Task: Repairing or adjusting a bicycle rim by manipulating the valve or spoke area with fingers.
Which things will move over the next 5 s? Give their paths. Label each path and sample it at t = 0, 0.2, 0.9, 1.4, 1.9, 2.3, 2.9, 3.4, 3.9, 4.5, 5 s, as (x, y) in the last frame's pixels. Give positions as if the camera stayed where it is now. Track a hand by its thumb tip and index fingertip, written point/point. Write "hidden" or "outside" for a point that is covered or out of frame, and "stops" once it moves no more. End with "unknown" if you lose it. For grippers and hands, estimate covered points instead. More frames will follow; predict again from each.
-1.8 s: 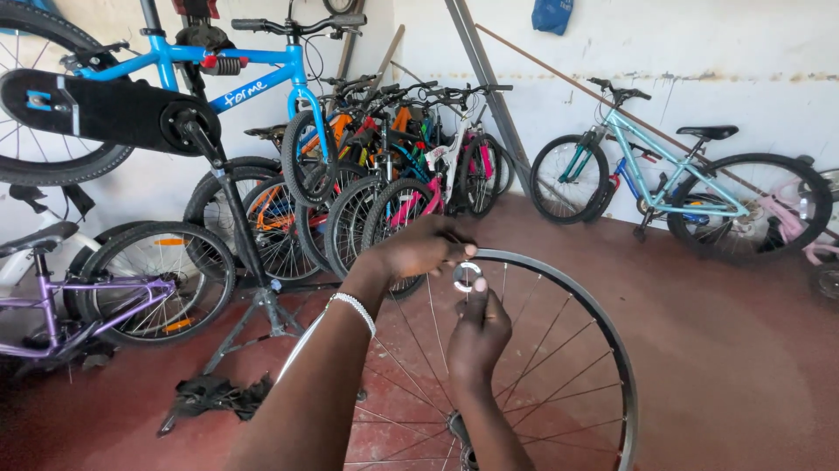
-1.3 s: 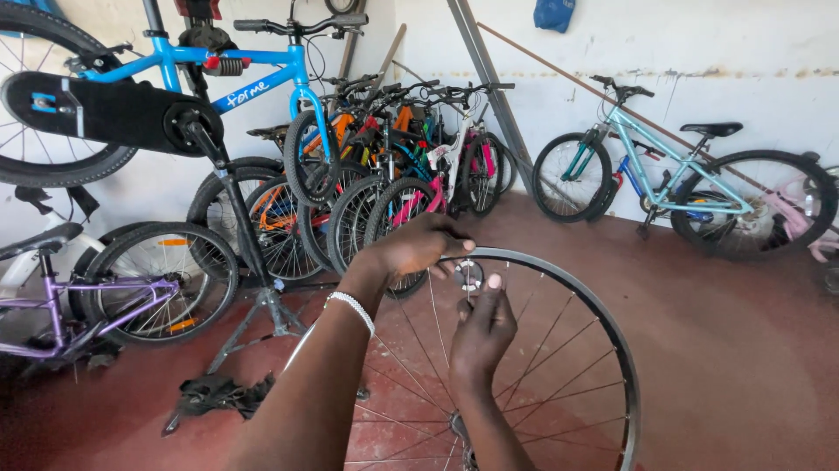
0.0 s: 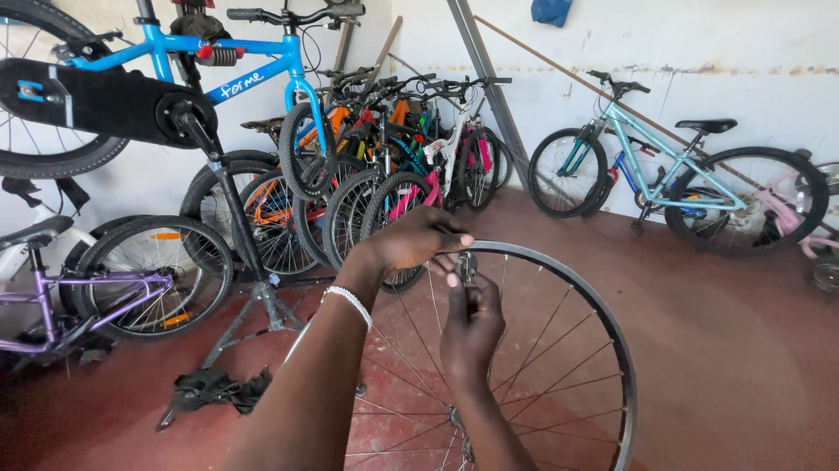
small round metal spoke wrench: (465, 268) (464, 268) (470, 271) (492, 289) (507, 277) (497, 277) (493, 271) (481, 270) (454, 273) stops
left hand: (474, 240)/(469, 236) (477, 239)/(458, 254) (475, 250)/(466, 258) (476, 259)/(444, 253) (456, 262)/(450, 260) (461, 257)/(442, 250) (469, 265)/(438, 252) (454, 267)/(433, 266) (429, 252)/(419, 250) (496, 251)/(470, 260) (488, 251)/(468, 252)
right hand: (456, 284)/(463, 279) (471, 283)/(458, 286) (472, 274)/(463, 276) (491, 299)/(492, 284) (512, 278)/(503, 274) (501, 279)/(500, 268) (482, 279)/(504, 260) (492, 275)/(475, 274) (464, 284)/(460, 270) (467, 285)/(469, 272) (442, 290)/(464, 278)

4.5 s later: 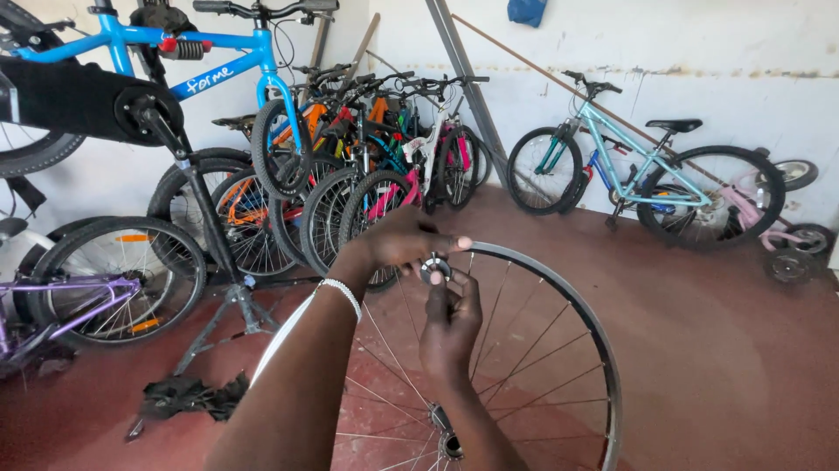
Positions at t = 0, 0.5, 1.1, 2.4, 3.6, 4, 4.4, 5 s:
left hand: (468, 246)/(443, 255) (460, 246)/(441, 248) (468, 242)/(444, 253) (438, 226)/(429, 235) (435, 222)/(432, 234) (434, 224)/(431, 238) (435, 225)/(433, 233) (437, 229)/(435, 228)
right hand: (439, 280)/(442, 268) (415, 286)/(437, 274) (415, 283)/(430, 272) (414, 281)/(444, 267) (422, 289)/(429, 277) (421, 287)/(428, 275) (430, 280)/(433, 272) (439, 273)/(415, 289)

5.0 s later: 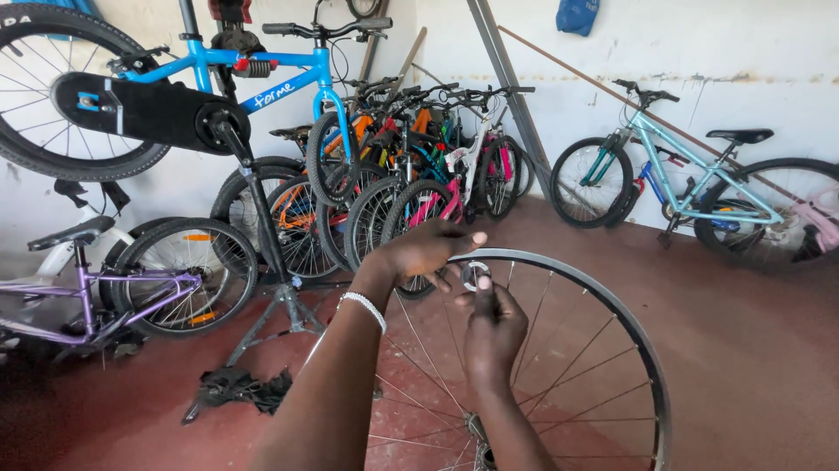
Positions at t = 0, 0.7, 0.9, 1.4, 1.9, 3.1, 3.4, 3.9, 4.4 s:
small round metal spoke wrench: (476, 276) (474, 293) (482, 306) (517, 304) (529, 285) (488, 295) (483, 292) stops
left hand: (486, 238)/(483, 237) (471, 268)/(469, 279) (490, 268)/(465, 276) (471, 266)/(474, 272) (487, 268)/(445, 280) (443, 282)/(424, 288) (431, 278)/(430, 282) (435, 256)/(436, 275) (442, 253)/(438, 274)
right hand: (486, 281)/(462, 296) (484, 291)/(464, 302) (490, 302)/(471, 325) (521, 311)/(509, 302) (528, 291)/(525, 277) (493, 296)/(479, 298) (488, 296)/(477, 298) stops

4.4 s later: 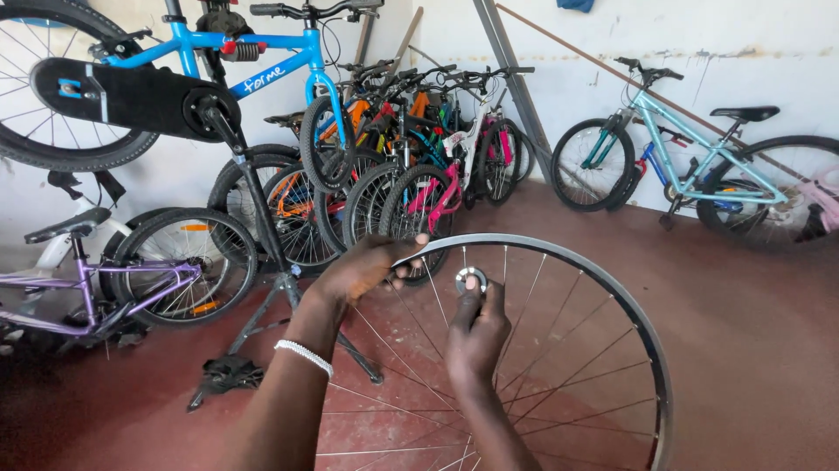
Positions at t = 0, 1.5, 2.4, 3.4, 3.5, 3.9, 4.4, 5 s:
small round metal spoke wrench: (471, 281) (472, 284) (464, 292) (459, 295) stops
left hand: (429, 237)/(426, 258) (430, 263)/(433, 265) (430, 263)/(433, 264) (421, 268)/(434, 268) (422, 267)/(429, 267) (418, 261)/(438, 268) (426, 269)/(428, 270) (426, 262)/(435, 270)
right hand: (474, 284)/(470, 286) (469, 285)/(468, 291) (462, 296)/(466, 301) (465, 299)/(458, 314) (449, 309)/(461, 312) (459, 297)/(457, 300) (461, 309)/(458, 319) (450, 316)/(463, 316)

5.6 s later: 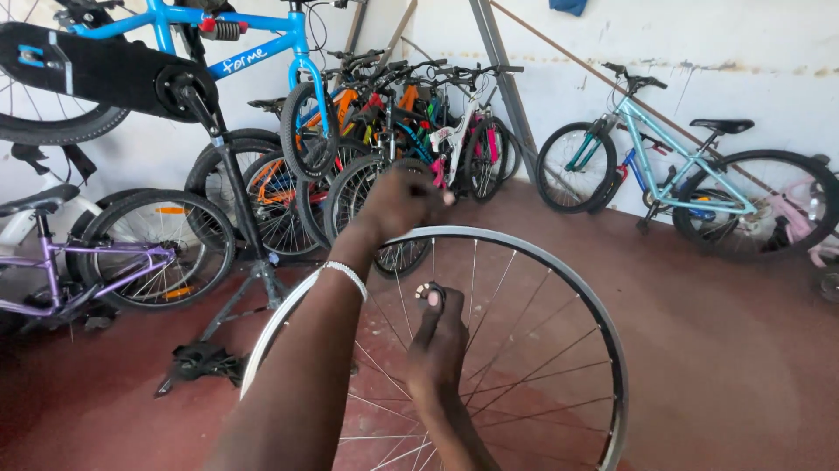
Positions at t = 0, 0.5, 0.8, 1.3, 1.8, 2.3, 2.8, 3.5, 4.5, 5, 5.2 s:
small round metal spoke wrench: (430, 294) (430, 273) (436, 258) (425, 253) stops
left hand: (446, 203)/(439, 213) (451, 213)/(429, 232) (433, 209)/(430, 220) (443, 210)/(422, 233) (442, 211)/(411, 227) (441, 211)/(414, 232) (442, 211)/(409, 226) (447, 211)/(409, 228) (445, 224)/(439, 225) (449, 222)/(422, 232) (448, 221)/(438, 230)
right hand: (439, 298)/(427, 295) (441, 277)/(423, 270) (443, 265)/(438, 250) (422, 267)/(438, 243) (433, 266)/(422, 250) (435, 267)/(416, 257) (425, 272)/(425, 251) (405, 263)/(438, 251) (423, 256)/(408, 273) (424, 270)/(420, 260) (435, 267)/(439, 252)

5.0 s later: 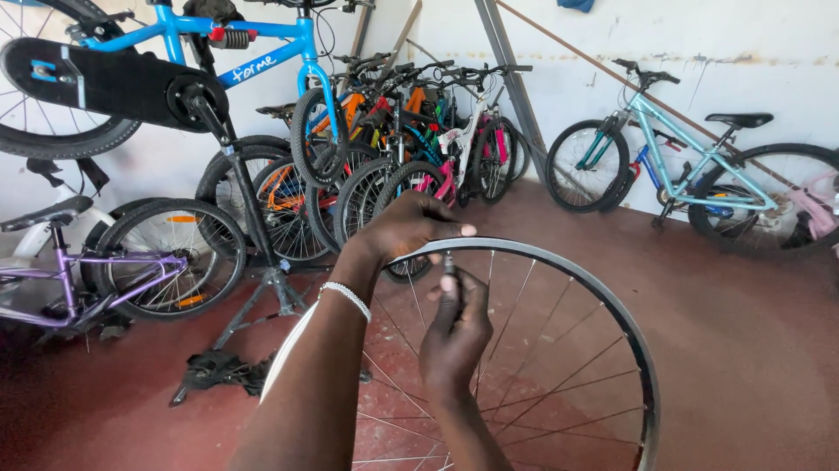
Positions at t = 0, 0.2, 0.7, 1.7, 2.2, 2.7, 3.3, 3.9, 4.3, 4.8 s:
small round metal spoke wrench: (450, 268) (451, 269) (451, 269) (451, 268) (451, 268) (451, 270) (459, 283) (463, 303) (478, 291) (465, 288)
left hand: (476, 231)/(448, 243) (476, 231)/(465, 240) (474, 233)/(461, 238) (476, 232)/(468, 235) (475, 233)/(469, 234) (477, 233)/(465, 234) (469, 262)/(486, 243) (478, 227)/(457, 253) (458, 221)/(454, 236) (466, 221)/(458, 235)
right hand: (453, 283)/(447, 273) (463, 280)/(467, 264) (432, 281)/(462, 271) (436, 282)/(459, 269) (461, 278)/(466, 266) (442, 280)/(452, 264) (466, 293)/(464, 280) (469, 292)/(458, 258) (453, 272)/(465, 266) (451, 264)/(451, 257)

